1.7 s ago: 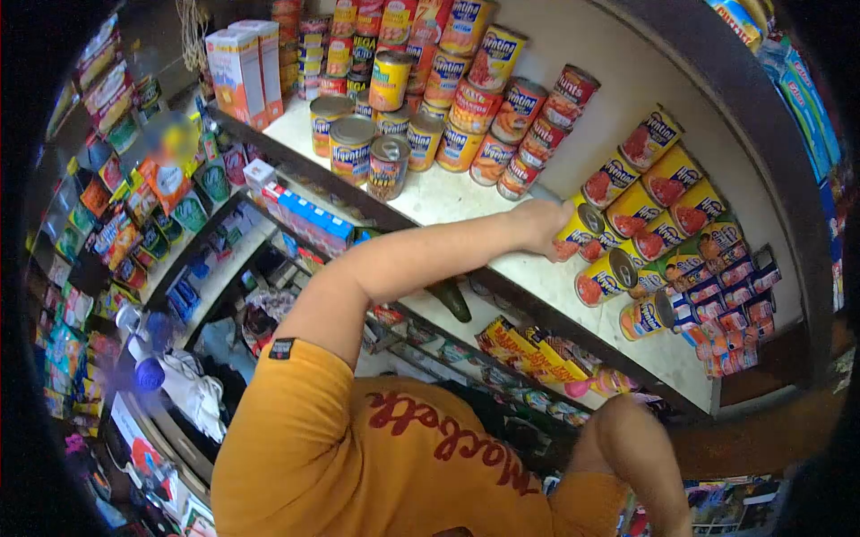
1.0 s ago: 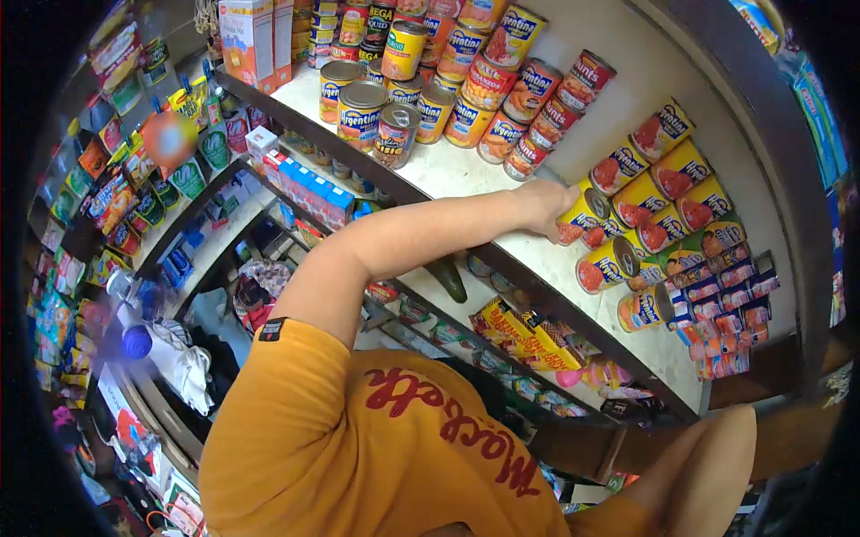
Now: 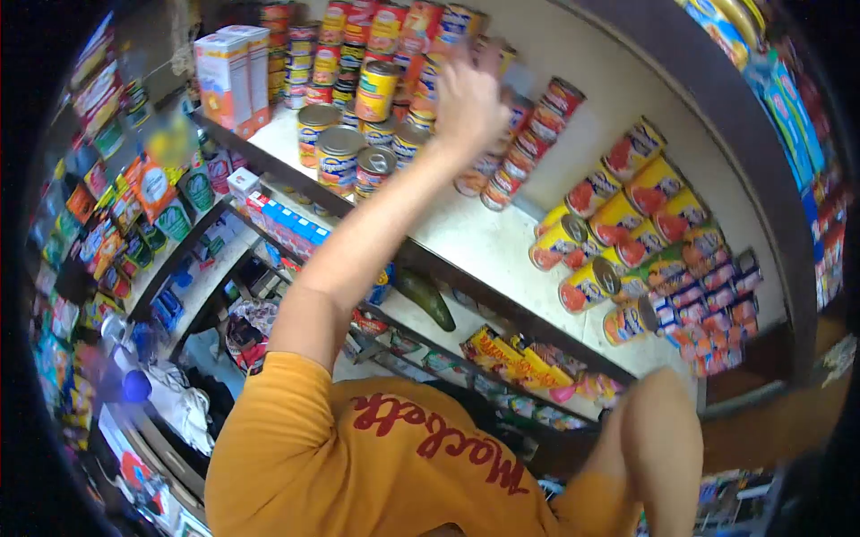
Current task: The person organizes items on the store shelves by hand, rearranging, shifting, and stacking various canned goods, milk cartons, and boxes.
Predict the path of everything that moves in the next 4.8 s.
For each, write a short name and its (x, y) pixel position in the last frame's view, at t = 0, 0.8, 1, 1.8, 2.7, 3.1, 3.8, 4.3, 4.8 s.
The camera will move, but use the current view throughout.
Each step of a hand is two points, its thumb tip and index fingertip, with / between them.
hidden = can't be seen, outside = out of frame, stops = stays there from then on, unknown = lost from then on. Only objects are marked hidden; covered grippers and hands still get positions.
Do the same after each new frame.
yellow Argentina corned beef can: (497, 58) (615, 205) (607, 210) stops
stack of three red Hunt's cans: (528, 148) (528, 148) (528, 148) (528, 148) (528, 150) (538, 152) (559, 171) stops
left hand: (503, 86)/(488, 55) (615, 216)/(614, 176) (603, 225)/(597, 182) (575, 240)/(576, 204) (507, 212)/(496, 184) (529, 204)/(508, 177) (555, 207)/(539, 185) stops
right hand: (564, 464)/(573, 453) (582, 231)/(610, 207) (584, 233)/(606, 206) (574, 239)/(594, 208) (561, 108)/(578, 95) (572, 111)/(581, 87) (602, 131)/(592, 98) (603, 135)/(596, 102) (597, 118)/(607, 109)

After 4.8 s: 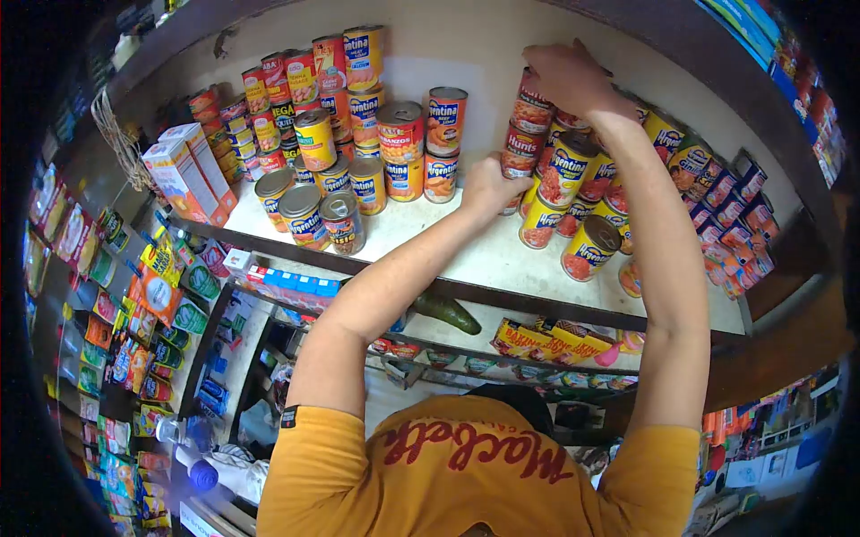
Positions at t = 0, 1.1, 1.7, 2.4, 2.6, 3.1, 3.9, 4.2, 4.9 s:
left hand: (530, 184)/(507, 165) (545, 138)/(525, 105) (535, 174)/(508, 111) (546, 140)/(516, 109) (547, 134)/(517, 115) (544, 135)/(510, 115) (546, 142)/(510, 113) (537, 175)/(508, 120) (540, 170)/(510, 113)
right hand: (530, 80)/(537, 67) (535, 200)/(546, 195) (517, 256)/(524, 252) (512, 259)/(520, 260) (511, 260)/(520, 261) (509, 261)/(517, 262) (508, 261)/(517, 261) (509, 261)/(517, 262) (538, 78)/(544, 64)

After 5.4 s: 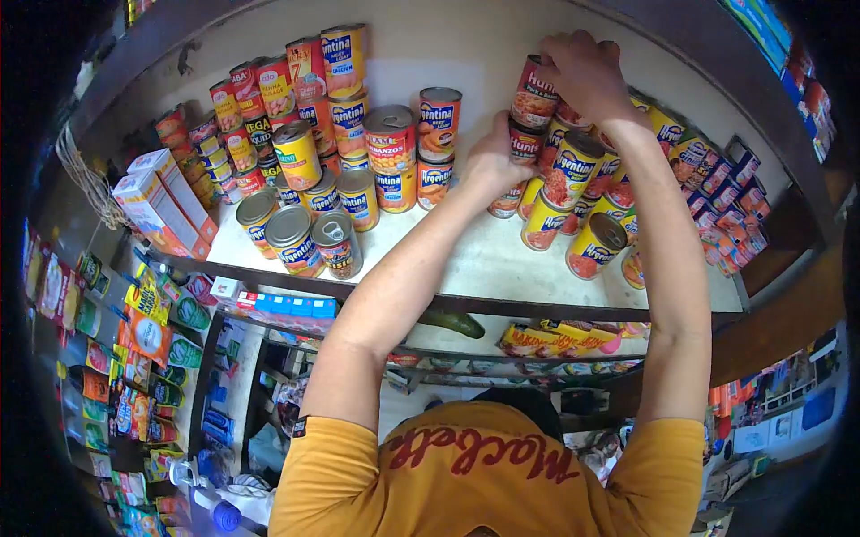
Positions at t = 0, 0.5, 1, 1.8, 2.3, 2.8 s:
orange Argentina can: (438, 124) (438, 124) (438, 124) (438, 124) (438, 124) (461, 138)
left hand: (541, 173)/(506, 116) (542, 176)/(505, 115) (534, 183)/(501, 115) (519, 182)/(498, 113) (462, 210)/(457, 175) (420, 219)/(422, 179)
right hand: (541, 71)/(551, 61) (537, 81)/(550, 72) (532, 84)/(544, 66) (527, 80)/(548, 70) (468, 111)/(467, 93) (456, 143)/(477, 130)

